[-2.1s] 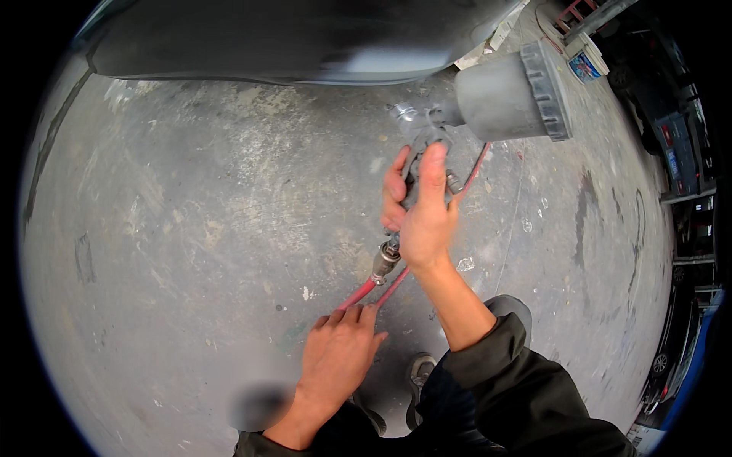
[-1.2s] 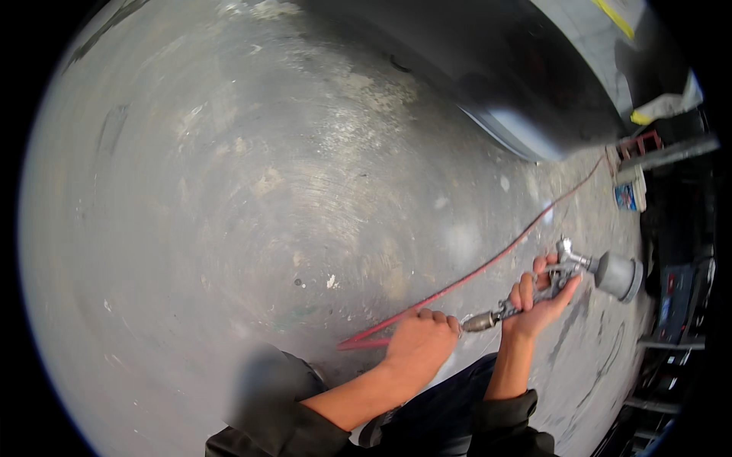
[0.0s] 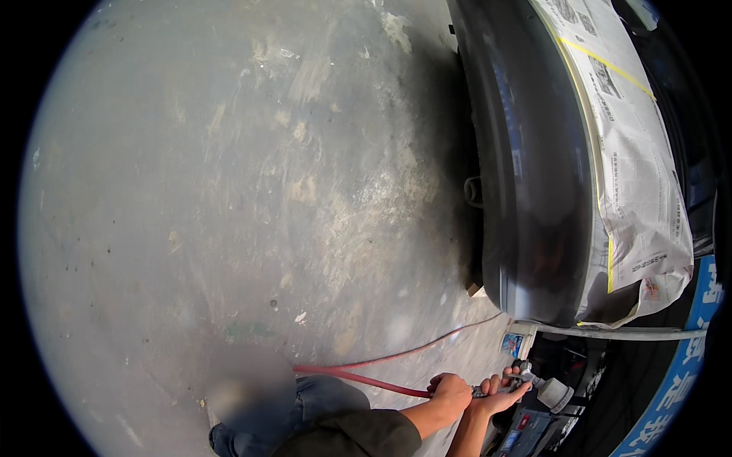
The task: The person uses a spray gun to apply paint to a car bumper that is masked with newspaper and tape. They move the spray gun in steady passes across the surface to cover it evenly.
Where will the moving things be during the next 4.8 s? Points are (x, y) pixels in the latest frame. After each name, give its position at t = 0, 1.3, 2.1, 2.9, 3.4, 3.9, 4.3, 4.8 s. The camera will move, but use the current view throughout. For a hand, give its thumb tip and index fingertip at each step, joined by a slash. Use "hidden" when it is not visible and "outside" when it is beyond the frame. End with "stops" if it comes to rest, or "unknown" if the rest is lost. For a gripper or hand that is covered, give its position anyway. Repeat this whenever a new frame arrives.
gray spray gun with paint cup: (526, 380) (496, 402) (506, 397) hidden (516, 81) (502, 5) outside outside
red air hose: (372, 382) (360, 393) (339, 434) hidden outside outside outside outside
left hand: (444, 398)/(441, 394) (416, 415)/(424, 407) outside unknown
right hand: (533, 382)/(518, 370) (502, 404)/(489, 390) (514, 402)/(493, 392) unknown

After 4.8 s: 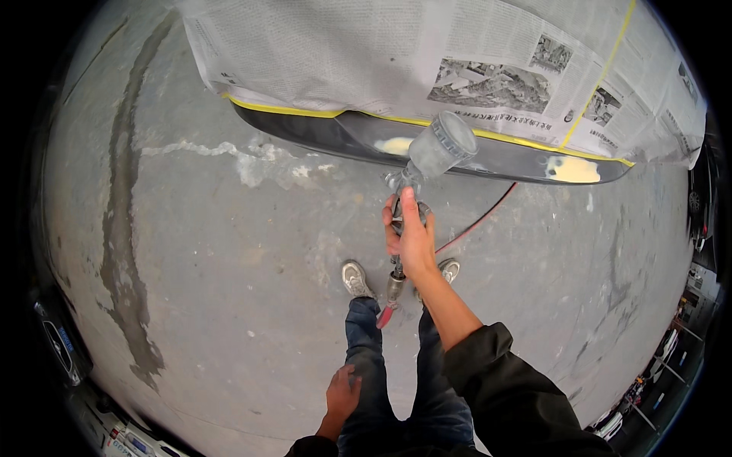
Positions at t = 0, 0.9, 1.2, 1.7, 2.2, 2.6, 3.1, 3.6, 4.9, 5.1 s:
gray spray gun with paint cup: (414, 177) (527, 207) (510, 199) (444, 170) (454, 163) (501, 177) (544, 199) (460, 171) (561, 210) (551, 197)
red air hose: (384, 319) (430, 316) (427, 313) (397, 308) (403, 297) (421, 297) (432, 297) (412, 304) (494, 296) (509, 293)
left hand: (360, 379)/(352, 368) (348, 375)/(343, 364) (347, 375)/(342, 366) (342, 374)/(337, 363) (343, 372)/(338, 362) (346, 370)/(342, 361) (347, 370)/(344, 361) (343, 369)/(341, 362) (368, 361)/(365, 353) (381, 358)/(378, 350)
right hand: (410, 186)/(390, 207) (524, 212)/(501, 226) (506, 206)/(484, 223) (437, 180)/(416, 207) (452, 170)/(428, 196) (499, 182)/(473, 202) (543, 202)/(519, 219) (458, 179)/(436, 206) (561, 216)/(534, 222) (551, 205)/(524, 215)

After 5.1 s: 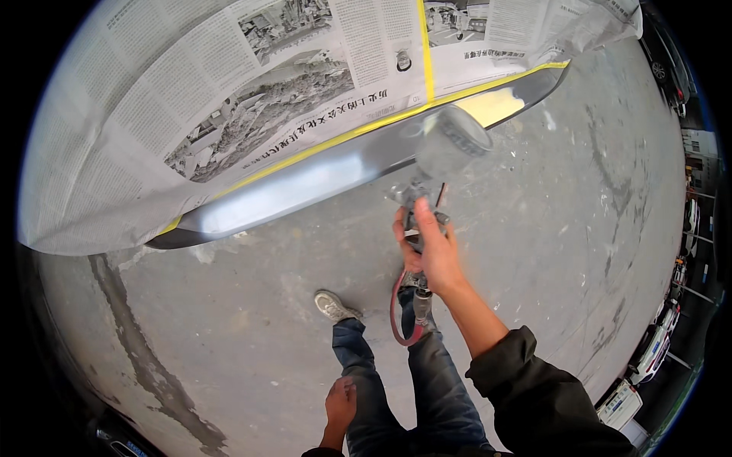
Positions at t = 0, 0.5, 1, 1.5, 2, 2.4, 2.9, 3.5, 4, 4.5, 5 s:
gray spray gun with paint cup: (426, 183) (434, 144) (490, 127) (534, 112) (565, 96) (577, 97) (526, 109) (425, 150) (496, 128) (553, 104) (543, 113)
red air hose: (396, 331) (413, 303) (448, 273) (477, 242) (487, 223) (480, 210) (465, 234) (434, 284) (447, 262) (461, 235) (457, 235)
left hand: (354, 386)/(350, 380) (367, 380)/(363, 374) (384, 368)/(380, 362) (403, 359)/(401, 352) (423, 349)/(420, 344) (424, 350)/(421, 345) (413, 355)/(411, 350) (401, 365)/(399, 359) (406, 361)/(404, 356) (413, 356)/(411, 351) (412, 356)/(410, 351)
right hand: (422, 198)/(398, 221) (433, 157)/(419, 189) (492, 134)/(476, 164) (537, 116)/(522, 140) (566, 102)/(555, 121) (576, 102)/(567, 119) (529, 114)/(517, 142) (425, 166)/(424, 200) (498, 135)/(491, 168) (553, 110)/(543, 133) (544, 120)/(534, 146)

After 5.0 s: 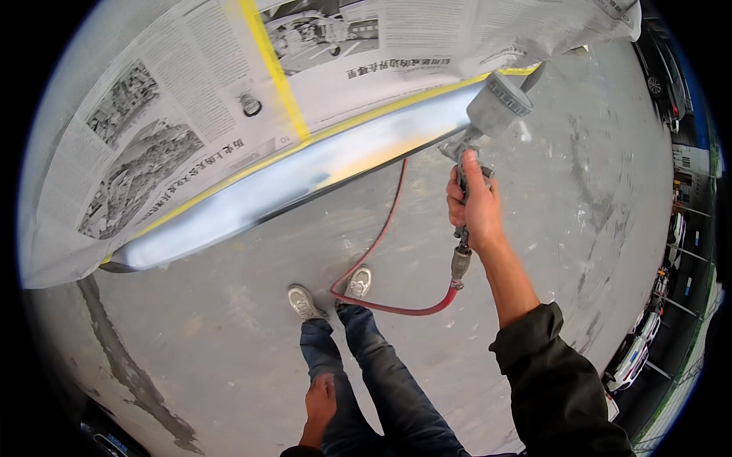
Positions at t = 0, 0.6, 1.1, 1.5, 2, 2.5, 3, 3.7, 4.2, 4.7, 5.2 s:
gray spray gun with paint cup: (474, 139) (332, 195) (342, 197) (430, 163) (507, 132) (511, 146) (449, 171) (361, 215) (301, 251) (324, 255) (432, 218)
red air hose: (335, 292) (289, 338) (295, 338) (323, 312) (362, 279) (366, 270) (340, 297) (293, 333) (284, 357) (374, 309) (375, 324)
left hand: (330, 383)/(329, 377) (319, 390)/(319, 384) (319, 389)/(319, 383) (331, 383)/(330, 377) (336, 377)/(335, 373) (331, 376)/(330, 372) (325, 383)/(325, 378) (308, 392)/(308, 387) (296, 397)/(297, 391) (278, 396)/(280, 391) (308, 390)/(309, 384)
right hand: (471, 150)/(456, 183) (324, 213)/(330, 252) (337, 214)/(335, 246) (427, 177)/(413, 209) (505, 141)/(487, 166) (505, 154)/(486, 178) (444, 181)/(431, 219) (353, 227)/(349, 259) (284, 272)/(285, 291) (324, 270)/(305, 280) (428, 225)/(400, 237)

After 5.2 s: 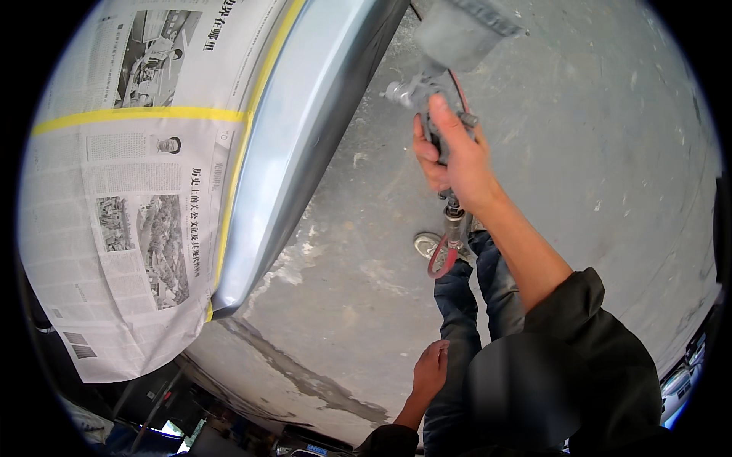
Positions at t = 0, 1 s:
gray spray gun with paint cup: (437, 82) (305, 144)
red air hose: (437, 270) (351, 333)
right hand: (434, 94)/(420, 133) (300, 168)/(332, 199)

